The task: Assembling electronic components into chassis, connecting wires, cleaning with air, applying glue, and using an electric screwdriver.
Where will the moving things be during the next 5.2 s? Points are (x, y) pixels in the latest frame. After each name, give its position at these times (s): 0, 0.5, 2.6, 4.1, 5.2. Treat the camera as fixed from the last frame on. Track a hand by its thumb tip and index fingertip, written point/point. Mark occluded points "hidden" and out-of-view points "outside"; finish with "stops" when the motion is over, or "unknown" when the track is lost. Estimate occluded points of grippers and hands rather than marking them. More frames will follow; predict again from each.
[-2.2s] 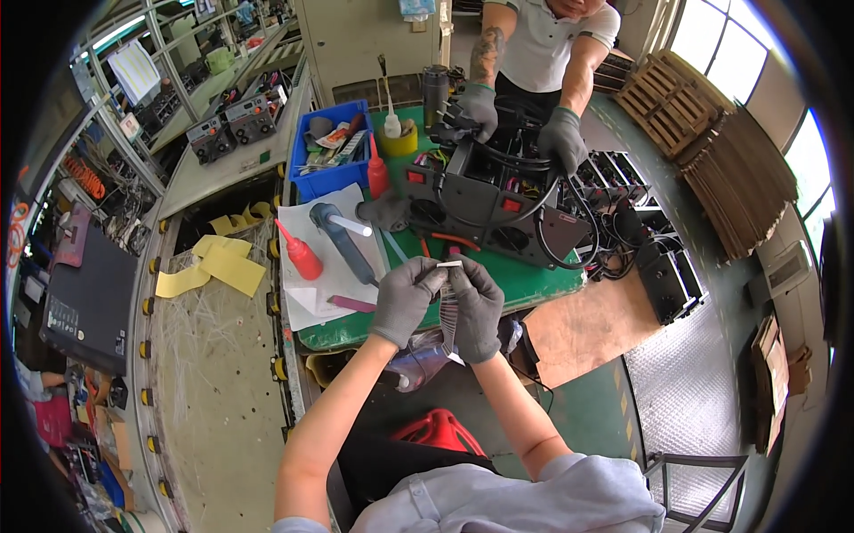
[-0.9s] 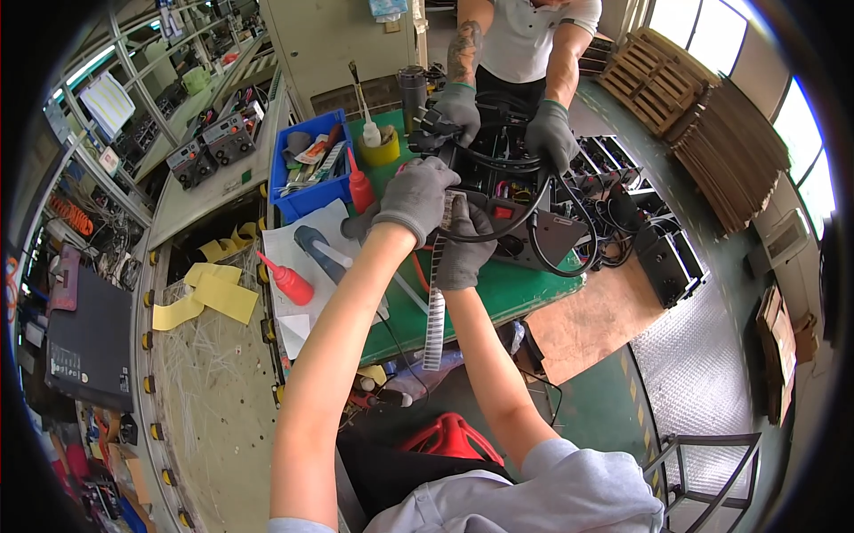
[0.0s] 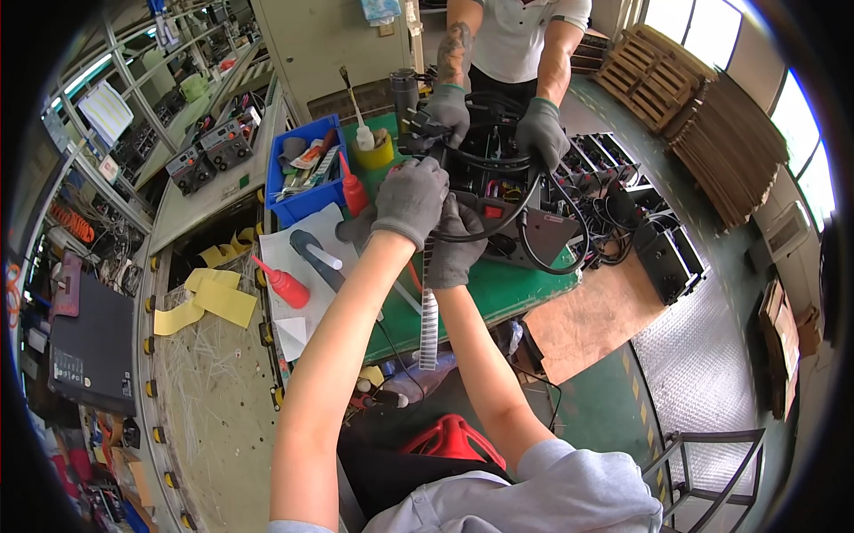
long narrow strip of small labels: (430, 296) (445, 355) outside outside (93, 475)
left hand: (443, 188)/(438, 185) (450, 188)/(440, 171) outside outside outside
right hand: (451, 197)/(444, 200) (462, 281)/(454, 285) (529, 384)/(532, 377) outside (120, 522)/(111, 514)

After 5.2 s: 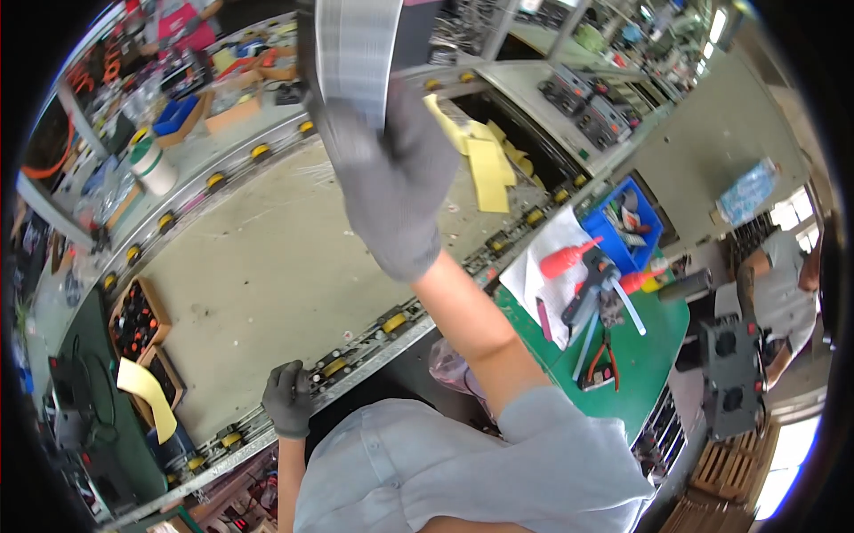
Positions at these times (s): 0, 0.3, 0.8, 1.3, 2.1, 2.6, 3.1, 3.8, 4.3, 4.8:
long narrow strip of small labels: (358, 53) (355, 261) (338, 274) (302, 210) stops
yellow backing sheet with silver labels: (147, 396) (147, 396) (147, 396) (147, 396) (204, 314) (254, 301) (180, 340) (156, 401) (127, 395) (127, 385)
dark green conveyor pallet: (100, 413) (100, 413) (105, 416) (103, 424) (114, 402) (158, 373) (200, 326) stops
open gray electronics chassis: hidden (104, 471) (104, 471) (101, 479) (111, 472) (147, 441) (149, 447) (225, 379) (237, 374) (233, 374)
open gray electronics chassis: hidden (69, 392) (69, 392) (66, 400) (74, 381) (101, 341) (89, 371) stops
left hand: (301, 372)/(297, 366) (157, 358)/(150, 350) (139, 386)/(115, 387) (122, 389)/(115, 389) (151, 367)/(139, 367) (245, 307)/(225, 303) (199, 437)/(188, 374) (173, 411)/(189, 401) (115, 398)/(115, 387) (117, 332)/(119, 318)
right hand: (327, 112)/(334, 92) (362, 269)/(354, 262) (341, 280)/(348, 274) (214, 359)/(183, 331) (232, 304)/(230, 289) (283, 257)/(268, 240) (216, 342)/(217, 306) (279, 410)/(239, 398) (291, 385)/(264, 375) (285, 373)/(253, 347)

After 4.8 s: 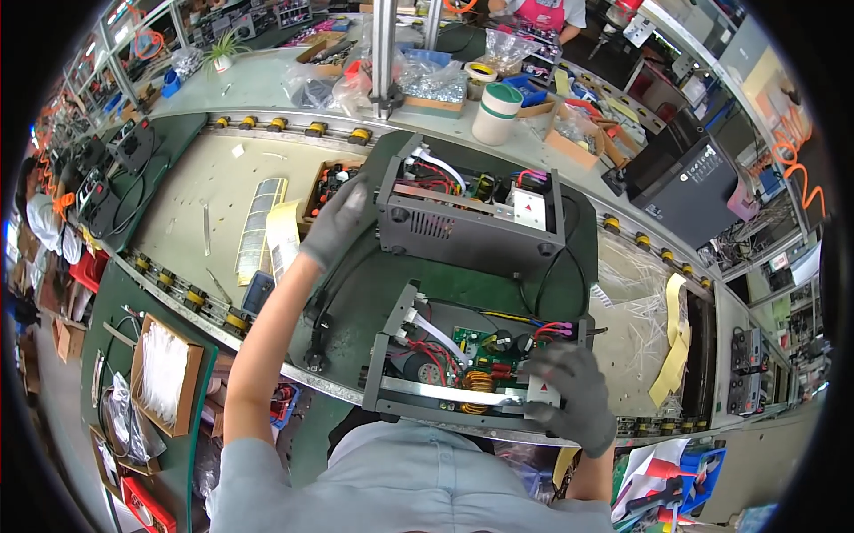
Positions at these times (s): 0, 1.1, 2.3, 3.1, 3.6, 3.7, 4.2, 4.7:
open gray electronics chassis: (470, 211) (480, 237) stops
left hand: (365, 195)/(364, 180) (393, 222)/(394, 187) (471, 228)/(475, 230) (455, 228)/(465, 226) (462, 227)/(461, 230) (477, 212)/(480, 207) (461, 331)/(472, 327) (459, 341)/(468, 341)
right hand: (527, 407)/(530, 370) (540, 242)/(515, 233) (517, 246)/(495, 248) (527, 249)/(504, 245) (556, 267)/(536, 256) (556, 312)/(533, 307) (511, 387)/(497, 375) (508, 384)/(501, 370)

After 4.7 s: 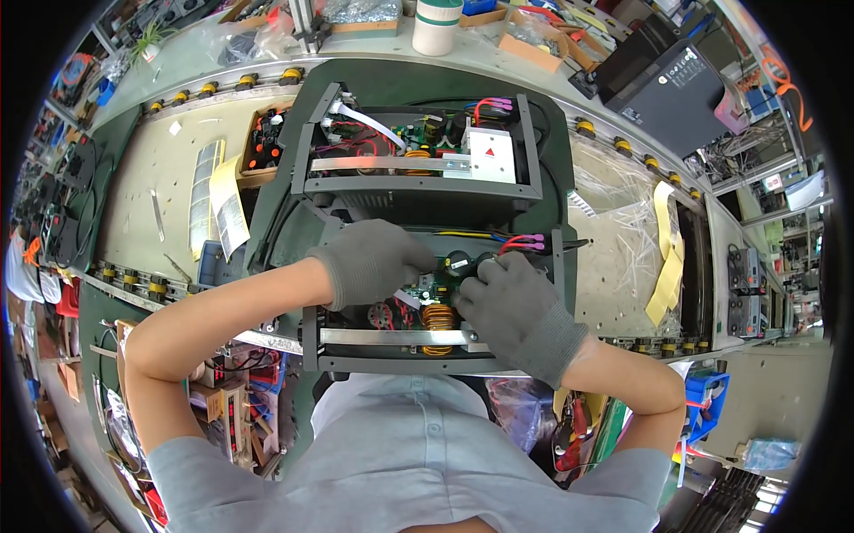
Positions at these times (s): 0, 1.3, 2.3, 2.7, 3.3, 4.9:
blue hot glue gun: hidden hidden (664, 430) (683, 449) (662, 404) (576, 140)
left hand: (414, 274)/(427, 272) (395, 280)/(420, 281) (405, 270)/(435, 261) (383, 233)/(400, 205) (397, 225)/(415, 203) (385, 237)/(399, 213)
right hand: (479, 318)/(470, 302) (480, 325)/(466, 311) (656, 445)/(659, 448) (674, 443)/(680, 443) (611, 462)/(642, 404) (577, 216)/(590, 180)

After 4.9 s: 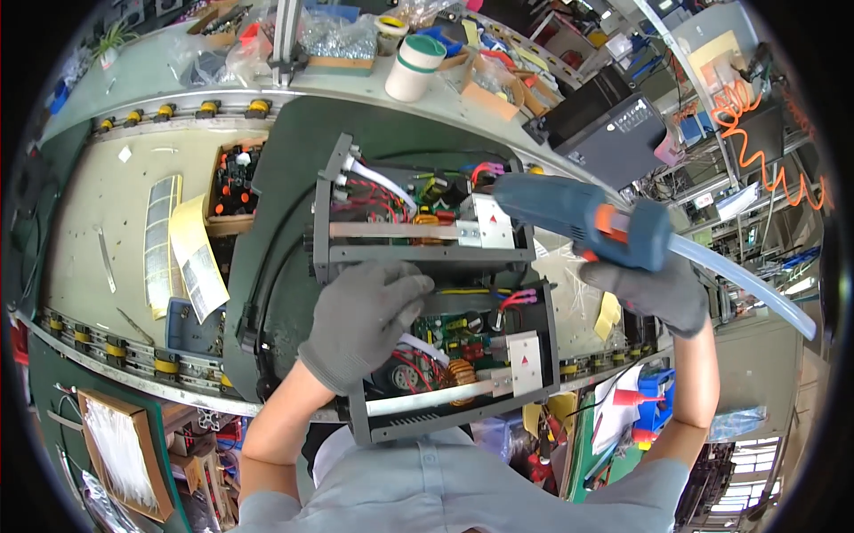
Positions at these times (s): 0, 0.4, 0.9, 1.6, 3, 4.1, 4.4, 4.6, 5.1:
blue hot glue gun: (587, 223) (497, 183) (484, 179) (710, 340) hidden hidden hidden hidden hidden
red pneumatic screwdriver: hidden hidden hidden hidden hidden hidden (628, 51) (651, 172) (642, 267)
left hand: (413, 305)/(427, 281) (418, 310)/(428, 288) (418, 313)/(429, 288) (401, 302)/(404, 281) (262, 275)/(273, 255) (147, 302)/(149, 290) (187, 316)/(187, 305) (190, 324)/(189, 318) (209, 323)/(210, 322)
right hand: (591, 285)/(592, 251) (516, 219)/(532, 213) (507, 207)/(518, 200) (697, 364)/(697, 349) (663, 372)/(669, 367) unknown

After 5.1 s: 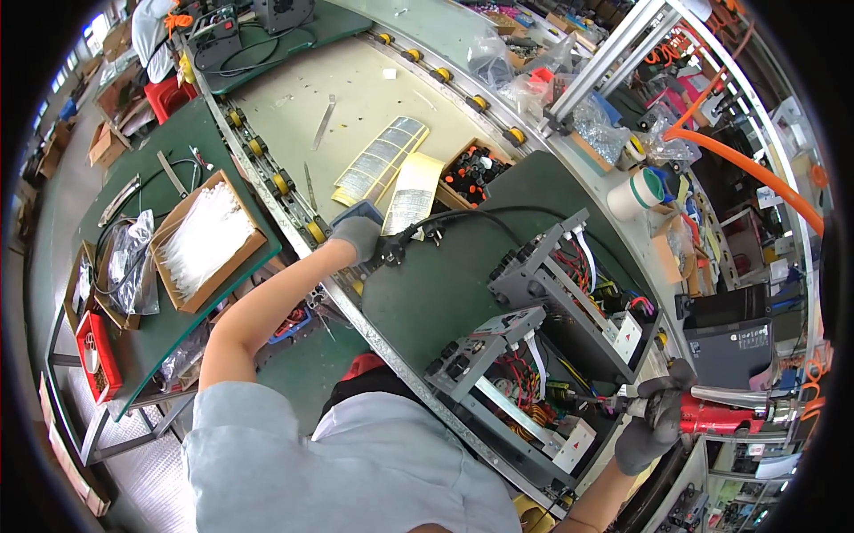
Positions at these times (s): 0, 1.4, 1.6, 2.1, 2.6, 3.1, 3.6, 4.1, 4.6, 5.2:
red pneumatic screwdriver: (701, 414) (738, 375) (744, 381) (729, 373) (727, 368) (728, 385) (738, 360) (713, 343) (725, 339) (721, 323)
left hand: (368, 243)/(368, 243) (619, 263)/(622, 277) (632, 287)/(628, 301) (634, 293)/(631, 299) (640, 291)/(631, 310) (648, 292)/(642, 309) (607, 277)/(604, 269) (603, 282)/(601, 279) (618, 279)/(611, 278) (609, 293)/(604, 289)
right hand: (666, 411)/(680, 369) (746, 391)/(752, 351) (759, 394)/(764, 366) (736, 384)/(742, 350) (742, 377)/(743, 346) (740, 390)/(743, 363) (741, 348)/(746, 332) (730, 338)/(722, 320) (726, 328)/(729, 316) (717, 310)/(717, 298)

